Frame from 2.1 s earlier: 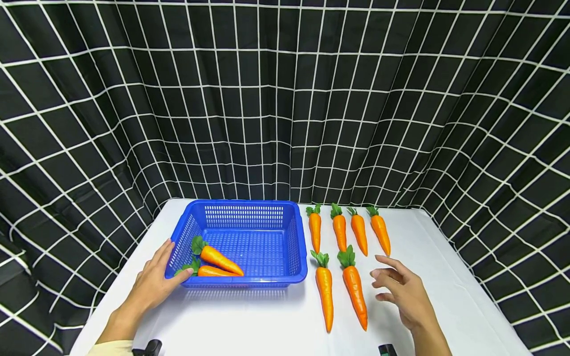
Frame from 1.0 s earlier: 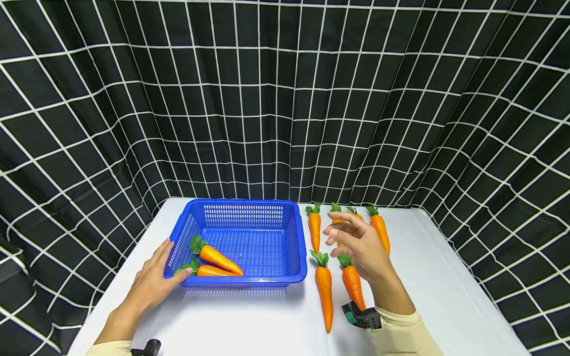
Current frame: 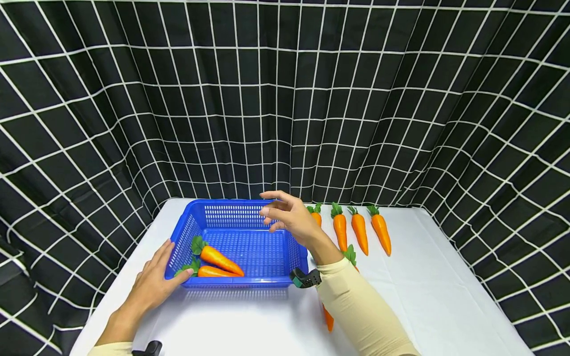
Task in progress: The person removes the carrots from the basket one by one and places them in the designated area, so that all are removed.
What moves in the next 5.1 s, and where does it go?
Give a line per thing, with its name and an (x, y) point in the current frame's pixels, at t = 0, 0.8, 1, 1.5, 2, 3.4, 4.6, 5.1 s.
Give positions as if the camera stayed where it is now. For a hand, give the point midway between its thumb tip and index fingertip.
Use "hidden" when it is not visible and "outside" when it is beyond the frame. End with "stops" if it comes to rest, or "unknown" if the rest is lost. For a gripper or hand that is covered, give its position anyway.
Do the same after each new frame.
orange toy carrot with green leaves: (219, 260) (219, 260) (219, 260) (219, 260) (219, 260) (217, 260) (216, 257) (213, 250)
right hand: (267, 204) (244, 207) (240, 210) (229, 221) (222, 231) (220, 258) (226, 259) (225, 253)

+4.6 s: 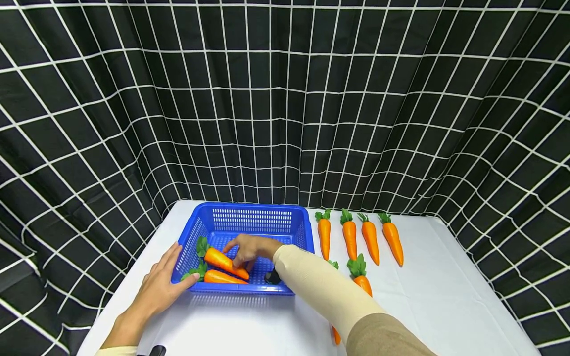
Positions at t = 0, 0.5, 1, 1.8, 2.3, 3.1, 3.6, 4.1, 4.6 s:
orange toy carrot with green leaves: (223, 261) (220, 254) (223, 237) (256, 230) (281, 236) (334, 251) (362, 261) (381, 275) (394, 288)
right hand: (233, 263) (232, 257) (236, 243) (269, 239) (294, 246) (346, 260) (374, 273) (391, 284) (403, 298)

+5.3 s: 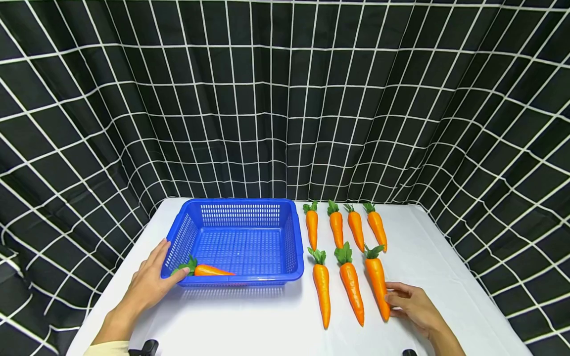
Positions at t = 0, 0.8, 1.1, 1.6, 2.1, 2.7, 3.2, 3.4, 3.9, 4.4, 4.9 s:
orange toy carrot with green leaves: (378, 283) (379, 286) (380, 287) (378, 287) (363, 271) stops
right hand: (389, 292) (391, 296) (391, 294) (391, 293) (397, 277) (383, 247) (345, 227) (325, 219) (284, 208) (257, 206) (235, 211)

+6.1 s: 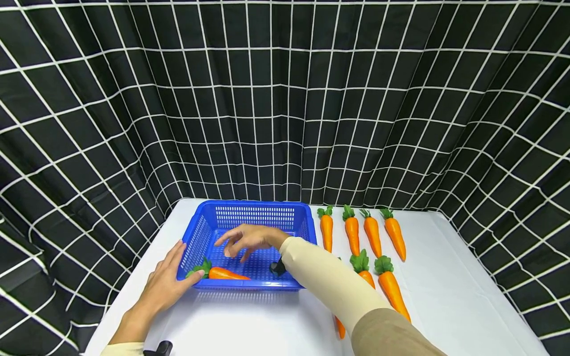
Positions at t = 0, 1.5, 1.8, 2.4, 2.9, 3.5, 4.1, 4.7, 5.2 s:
orange toy carrot with broad green leaves: (226, 275) (227, 275) (226, 276) (231, 277) (233, 276) (228, 253) (231, 241) (238, 244) (249, 253)
right hand: (228, 253) (222, 271) (222, 270) (230, 277) (235, 277) (227, 249) (230, 233) (240, 233) (252, 242)

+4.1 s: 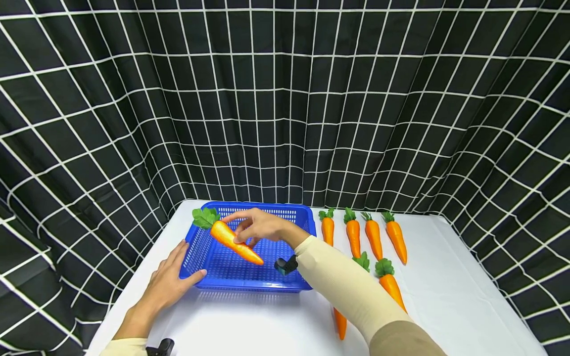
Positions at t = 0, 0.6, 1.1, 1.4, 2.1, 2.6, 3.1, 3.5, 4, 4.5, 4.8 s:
orange toy carrot with broad green leaves: (232, 241) (239, 244) (250, 253) (259, 259) (285, 271) (311, 273) (335, 275) (357, 274) (385, 273) (404, 276) (412, 280)
right hand: (232, 233) (242, 233) (253, 242) (264, 248) (291, 255) (318, 258) (344, 260) (366, 259) (395, 257) (415, 261) (422, 264)

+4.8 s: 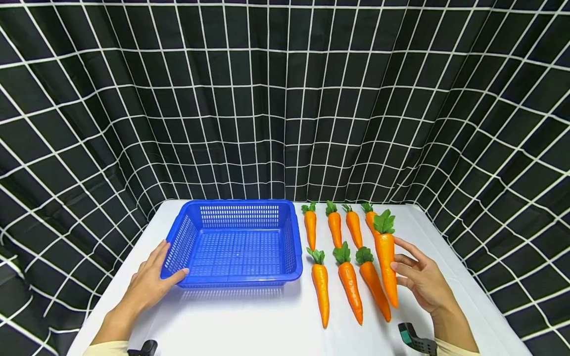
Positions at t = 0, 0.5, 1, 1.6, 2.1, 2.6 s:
orange toy carrot with broad green leaves: (387, 265) (393, 271) (395, 276) (399, 283) stops
right hand: (396, 250) (402, 256) (403, 263) (406, 270) (406, 272) (409, 276)

